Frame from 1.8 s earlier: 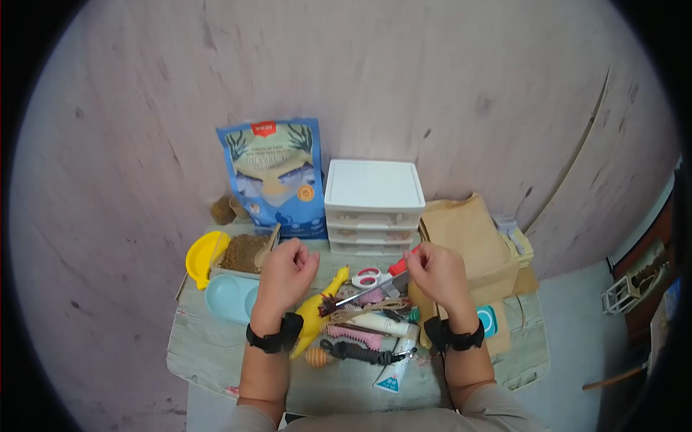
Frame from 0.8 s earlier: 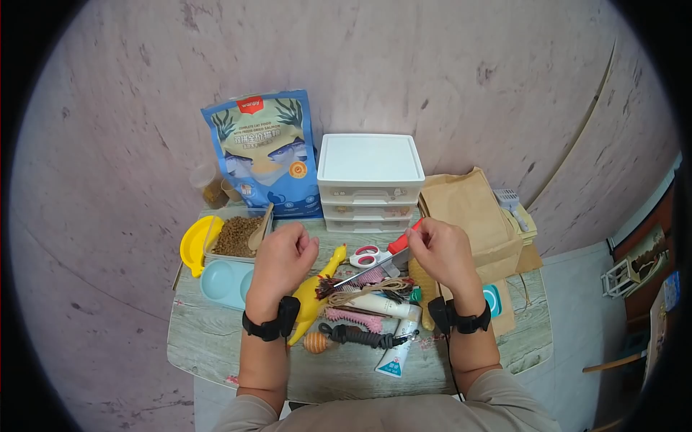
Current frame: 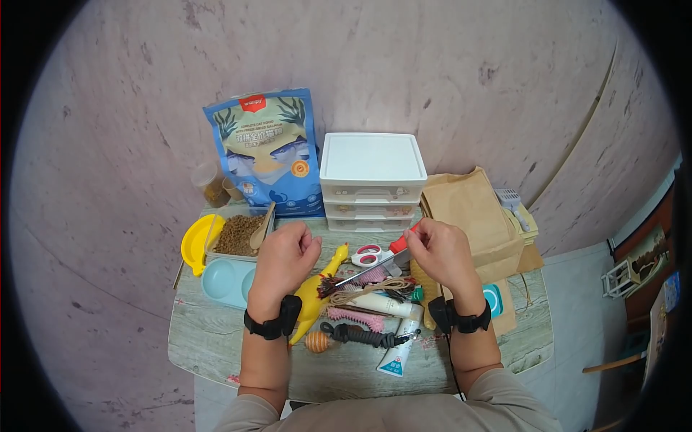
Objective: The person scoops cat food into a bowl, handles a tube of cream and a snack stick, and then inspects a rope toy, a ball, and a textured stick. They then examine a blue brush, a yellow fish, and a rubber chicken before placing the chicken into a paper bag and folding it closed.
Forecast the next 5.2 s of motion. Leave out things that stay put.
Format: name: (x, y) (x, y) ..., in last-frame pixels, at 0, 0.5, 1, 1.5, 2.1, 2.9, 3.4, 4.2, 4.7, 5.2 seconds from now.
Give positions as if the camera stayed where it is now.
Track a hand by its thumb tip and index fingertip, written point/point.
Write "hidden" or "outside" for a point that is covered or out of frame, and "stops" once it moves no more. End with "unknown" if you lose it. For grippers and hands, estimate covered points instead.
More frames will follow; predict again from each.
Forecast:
yellow banana-shaped bowl: (199, 240) (199, 240) (199, 240) (199, 240) (198, 240) (195, 237) (194, 236) (186, 229) (189, 231) (172, 223)
wooden spoon: (262, 229) (262, 229) (262, 229) (262, 229) (262, 229) (253, 232) (249, 228) (232, 225) (236, 228) (240, 215)
left hand: (317, 241)/(303, 248) (317, 243)/(304, 249) (315, 245)/(299, 249) (183, 255)/(180, 261) (198, 264)/(193, 275) (187, 257)/(192, 261) (185, 256)/(191, 260) (183, 255)/(185, 255) (182, 256)/(185, 255) (163, 256)/(165, 255)

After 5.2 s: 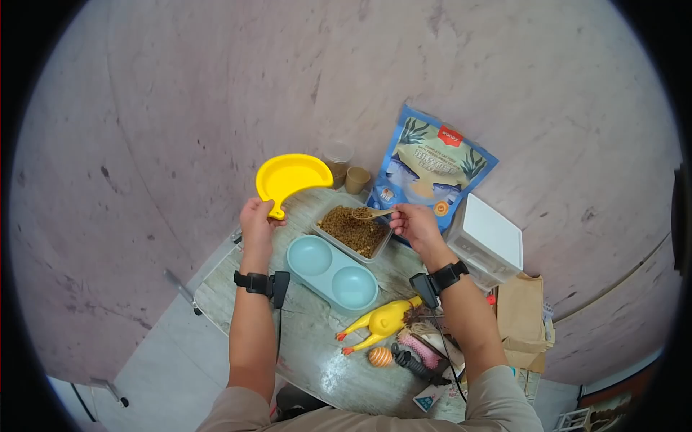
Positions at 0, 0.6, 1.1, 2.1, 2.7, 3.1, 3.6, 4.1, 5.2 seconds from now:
yellow banana-shaped bowl: (291, 175) (332, 209) (323, 193) (326, 196) (322, 195) (319, 193) (319, 194) (329, 202) (323, 197)
wooden spoon: (371, 214) (351, 205) (378, 219) (375, 210) (382, 199) (359, 224) (370, 223) (356, 191) (374, 224)
left hand: (270, 200)/(270, 200) (303, 219)/(305, 220) (293, 210)/(298, 208) (297, 211)/(301, 211) (293, 210)/(299, 208) (290, 209)/(297, 206) (291, 209)/(298, 207) (298, 214)/(304, 213) (293, 211)/(298, 210)
right hand: (399, 205)/(394, 209) (368, 206)/(366, 202) (392, 216)/(390, 214) (402, 205)/(398, 208) (397, 202)/(396, 199) (372, 225)/(370, 223) (396, 215)/(391, 218) (375, 201)/(373, 193) (399, 217)/(395, 221)

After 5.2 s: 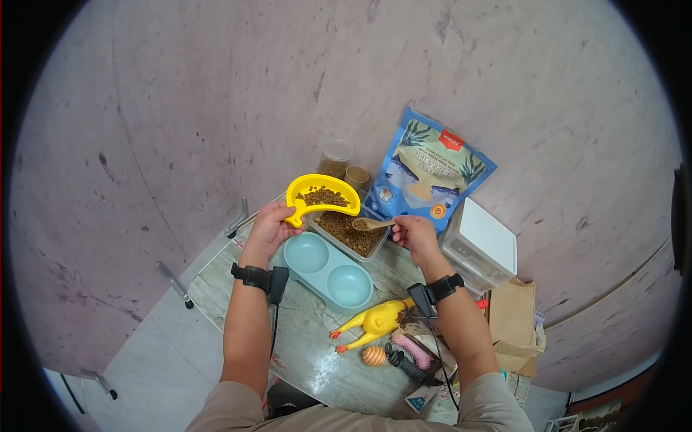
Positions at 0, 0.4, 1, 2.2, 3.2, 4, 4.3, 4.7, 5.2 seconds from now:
yellow banana-shaped bowl: (322, 194) (325, 197) (291, 187) (290, 204) stops
wooden spoon: (372, 224) (352, 195) (375, 213) (356, 232) (329, 244) (361, 239) (362, 236) (333, 237) (368, 228)
left hand: (292, 207)/(297, 206) (294, 209)/(300, 206) (274, 206)/(278, 207) (295, 277)/(285, 249) (291, 276)/(284, 250) stops
right hand: (397, 218)/(393, 221) (374, 193)/(369, 192) (396, 212)/(392, 209) (367, 223)/(363, 228) (347, 241)/(342, 241) (371, 231)/(367, 234) (382, 229)/(380, 233) (355, 232)/(350, 231) (381, 227)/(379, 224)

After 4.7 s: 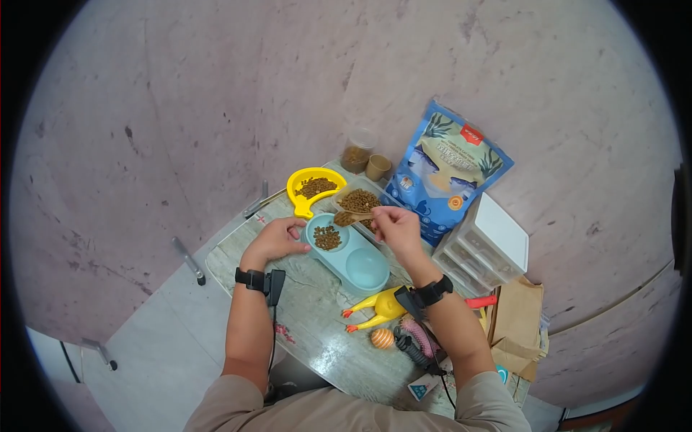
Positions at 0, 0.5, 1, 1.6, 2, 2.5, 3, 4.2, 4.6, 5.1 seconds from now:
wooden spoon: (354, 217) (388, 212) (385, 226) (392, 220) (377, 258) (385, 218) (387, 227) stops
right hand: (376, 214)/(371, 213) (400, 212)/(398, 209) (397, 218)/(392, 222) (419, 218)/(414, 219) (398, 255)/(394, 251) (398, 218)/(397, 214) (404, 221)/(400, 224) (416, 220)/(411, 219) (407, 216)/(404, 216) (482, 277)/(477, 275)

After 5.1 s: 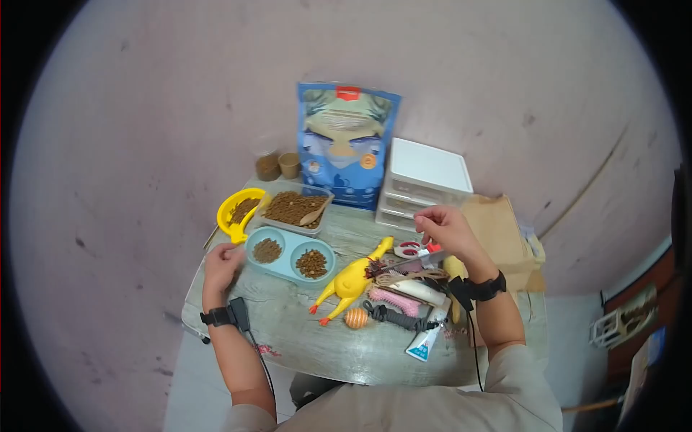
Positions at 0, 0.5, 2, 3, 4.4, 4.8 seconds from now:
white tube: (417, 292) (417, 292) (417, 292) (417, 292) (422, 224) (426, 249)
left hand: (244, 253)/(238, 249) (351, 231)/(342, 231) (396, 257)/(393, 244) (391, 246)/(382, 230) (445, 236)/(438, 230) (436, 213)/(447, 217)
right hand: (418, 219)/(414, 220) (485, 235)/(479, 232) (438, 227)/(438, 210) (446, 251)/(439, 244) (447, 254)/(444, 236) (429, 273)/(421, 264)

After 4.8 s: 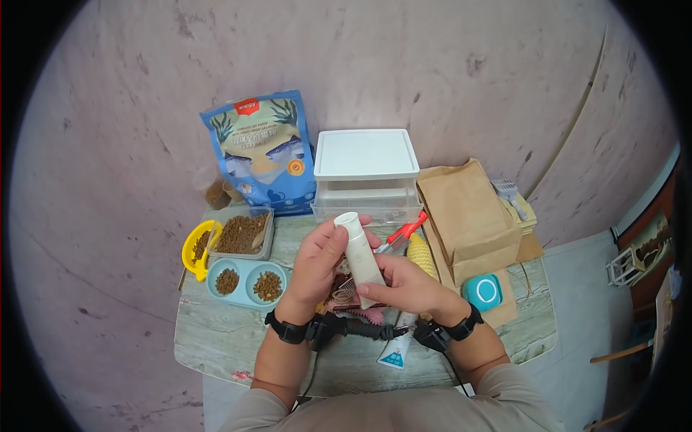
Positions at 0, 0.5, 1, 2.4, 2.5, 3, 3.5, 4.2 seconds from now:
white tube: (360, 259) (368, 250) (384, 247) (403, 233) (402, 233) (388, 249) (379, 252) (362, 265)
left hand: (341, 226)/(368, 222) (352, 238)/(364, 225) (357, 236)/(358, 230) (384, 261)/(384, 250) (385, 263)/(384, 251) (383, 276)/(375, 273) (370, 264)/(357, 255) (354, 243)/(349, 245)
right hand: (360, 291)/(354, 280) (369, 275)/(362, 272) (394, 260)/(385, 245) (416, 222)/(407, 219) (416, 219)/(407, 221) (390, 240)/(390, 244) (397, 248)/(396, 252) (368, 265)/(368, 280)

